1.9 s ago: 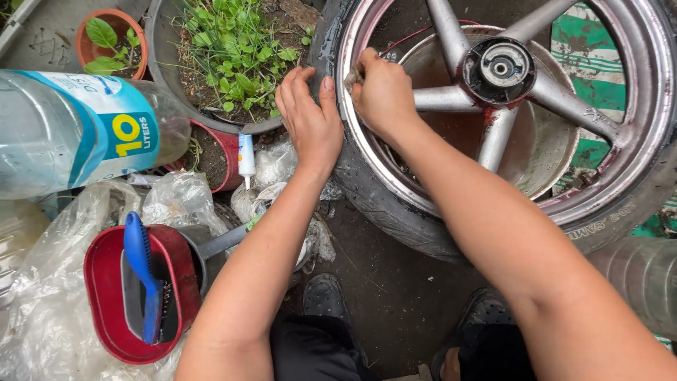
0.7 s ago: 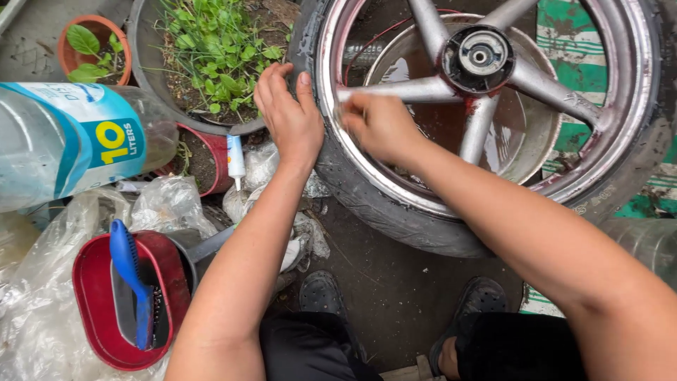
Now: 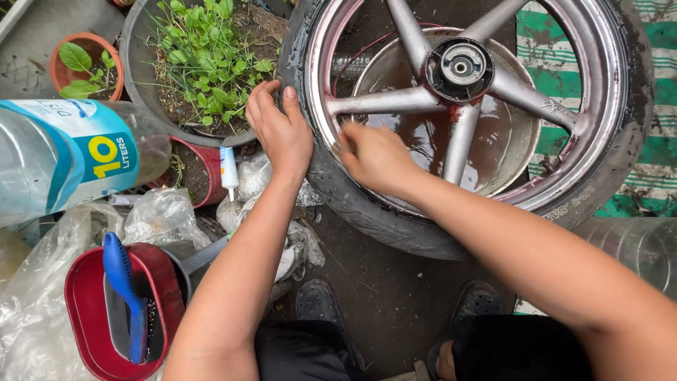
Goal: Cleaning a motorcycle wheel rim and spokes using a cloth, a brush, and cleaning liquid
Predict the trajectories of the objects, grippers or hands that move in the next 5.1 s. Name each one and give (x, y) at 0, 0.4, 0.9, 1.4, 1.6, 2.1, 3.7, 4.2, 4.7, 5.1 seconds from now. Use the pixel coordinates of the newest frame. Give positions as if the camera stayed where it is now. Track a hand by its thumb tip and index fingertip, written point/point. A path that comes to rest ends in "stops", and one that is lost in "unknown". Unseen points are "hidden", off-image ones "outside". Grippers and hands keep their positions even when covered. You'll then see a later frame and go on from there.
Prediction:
dirty brown wet cloth: (344, 143) (343, 100) (343, 153) (347, 84) (340, 123) (323, 114) (551, 74) (560, 84) (573, 98) (447, 157)
left hand: (287, 89)/(277, 83) (283, 91)/(273, 83) (287, 92)/(275, 85) (287, 90)/(278, 84) (286, 87)/(276, 82) (288, 84)/(275, 75) (276, 67)/(268, 71) (295, 101)/(271, 96) (318, 106)/(291, 98) (319, 109)/(295, 100)
right hand: (344, 147)/(346, 143) (326, 29)/(326, 33) (344, 145)/(347, 149) (331, 21)/(337, 20) (329, 90)/(326, 100) (323, 129)/(327, 122) (480, 23)/(480, 23) unknown

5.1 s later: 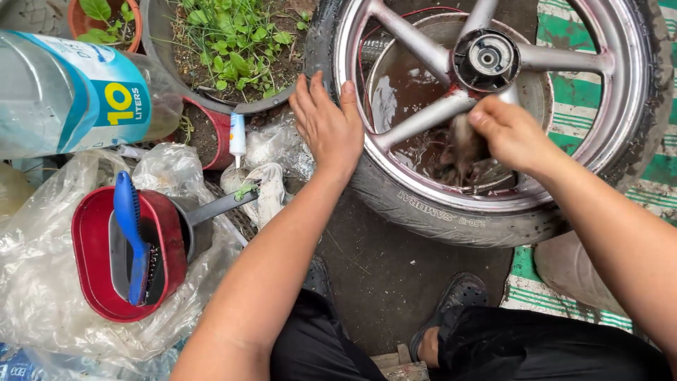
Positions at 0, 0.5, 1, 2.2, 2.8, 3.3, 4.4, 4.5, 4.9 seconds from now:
dirty brown wet cloth: (461, 148) (444, 158) (394, 153) (426, 175) (376, 141) (376, 136) (374, 113) (386, 141) (359, 95)
left hand: (344, 83)/(319, 74) (344, 84)/(322, 76) (343, 89)/(325, 81) (340, 90)/(324, 81) (334, 89)/(320, 81) (330, 88)/(317, 80) (332, 86)/(318, 79) (334, 85)/(319, 78) (328, 86)/(317, 79)
right hand: (470, 118)/(471, 127) (434, 169)/(439, 157) (398, 164)/(394, 163) (430, 185)/(430, 189) (377, 142)/(375, 144) (378, 144)/(388, 148) (367, 122)/(371, 109) (383, 145)/(381, 131) (356, 103)/(354, 99)

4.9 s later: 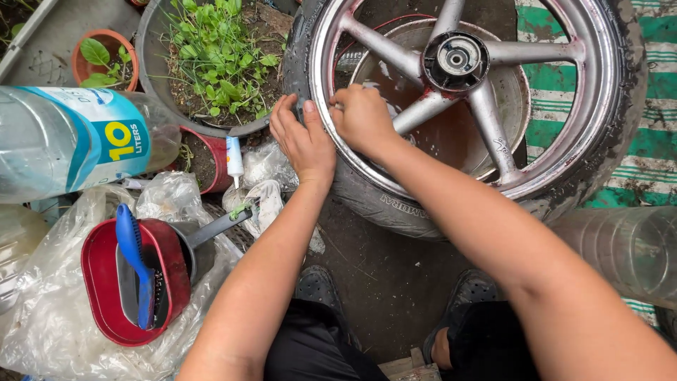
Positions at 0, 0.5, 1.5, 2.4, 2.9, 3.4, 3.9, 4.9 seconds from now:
dirty brown wet cloth: (338, 106) (365, 95) (418, 72) (460, 131) (461, 117) (446, 171) (402, 168) (388, 132)
left hand: (304, 102)/(295, 96) (307, 102)/(296, 94) (328, 103)/(309, 96) (328, 105)/(303, 95) (335, 106)/(307, 96) (278, 72)/(258, 66) (297, 91)/(270, 77) (292, 106)/(279, 108)
right hand: (337, 114)/(335, 110) (350, 138)/(347, 138) (415, 81)/(417, 78) (454, 103)/(484, 75) (451, 121)/(491, 88) (455, 186)/(446, 162) (401, 186)/(414, 184) (365, 99)/(373, 103)

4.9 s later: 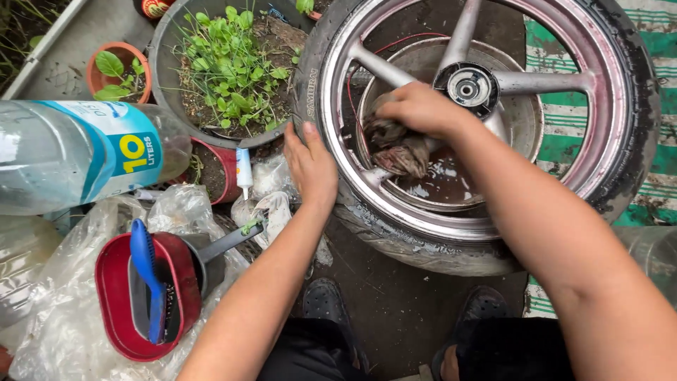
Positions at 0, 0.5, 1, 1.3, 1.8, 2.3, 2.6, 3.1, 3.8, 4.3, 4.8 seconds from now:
motorcycle wheel with silver spokes and black tire: (469, 93) (496, 101) (526, 83) (515, 84) stops
dirty brown wet cloth: (398, 148) (481, 93) (475, 108) (428, 134) (439, 151) (419, 154) (421, 154) (423, 134) (421, 153) (415, 163) (415, 164)
left hand: (304, 124)/(290, 125) (324, 151)/(305, 148) (362, 119)/(353, 131) (355, 123)/(324, 134) (344, 117)/(323, 119) (342, 115)/(327, 118) (345, 116)/(329, 118) (338, 117)/(325, 118) (344, 117)/(328, 119) stops
right hand: (376, 117)/(383, 120) (498, 84)/(475, 62) (479, 95)/(467, 97) (420, 121)/(431, 123) (412, 130)/(412, 131) (392, 135)/(386, 105) (392, 139)/(385, 124) (443, 103)/(442, 96) (427, 161)/(423, 159) (411, 165)/(411, 152) (408, 160)/(409, 150)

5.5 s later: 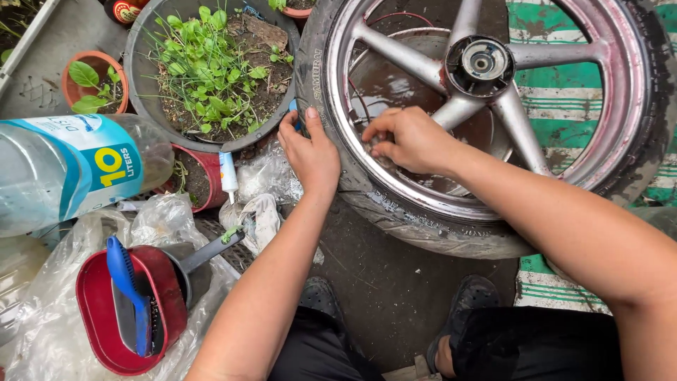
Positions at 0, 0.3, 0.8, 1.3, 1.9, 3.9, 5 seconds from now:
dirty brown wet cloth: (379, 146) (385, 155) (362, 113) (358, 108) (358, 106) (366, 59) (411, 71)
right hand: (371, 152)/(366, 140) (383, 156)/(375, 154) (353, 94)/(347, 91) (354, 92)/(351, 91) (352, 78)/(345, 79) outside (400, 51)/(418, 42)

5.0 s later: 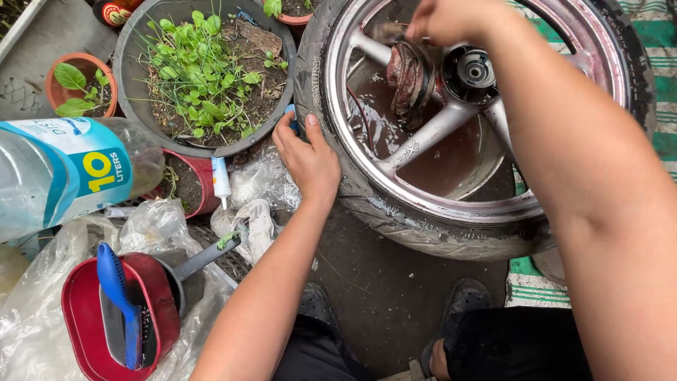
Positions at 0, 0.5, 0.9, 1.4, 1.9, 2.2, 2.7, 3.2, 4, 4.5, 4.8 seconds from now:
motorcycle wheel with silver spokes and black tire: (473, 77) (471, 88) (435, 111) (440, 100) (443, 96) (444, 96) (445, 93) (459, 94) (404, 164) stops
dirty brown wet cloth: (408, 76) (398, 101) stops
blue-handled scrub brush: (123, 305) (123, 305) (123, 305) (106, 297) outside outside (44, 380) outside (279, 229) (293, 192) (297, 174)
left hand: (306, 118)/(294, 115) (326, 111)/(298, 107) (226, 194)/(192, 177) (128, 269)/(114, 256) outside outside (54, 362)/(48, 353) (55, 376)/(51, 370) (283, 248)/(269, 200) (232, 220)/(207, 180) (165, 206)/(130, 182)
right hand: (397, 57)/(414, 49) (422, 174)/(418, 152) (469, 179)/(463, 163) (491, 155)/(485, 136) (498, 157)/(492, 139) (503, 163)/(496, 145) (499, 163)/(494, 146) (497, 166)/(494, 148) (280, 213)/(277, 220) (302, 213)/(302, 203) (287, 203)/(297, 189)

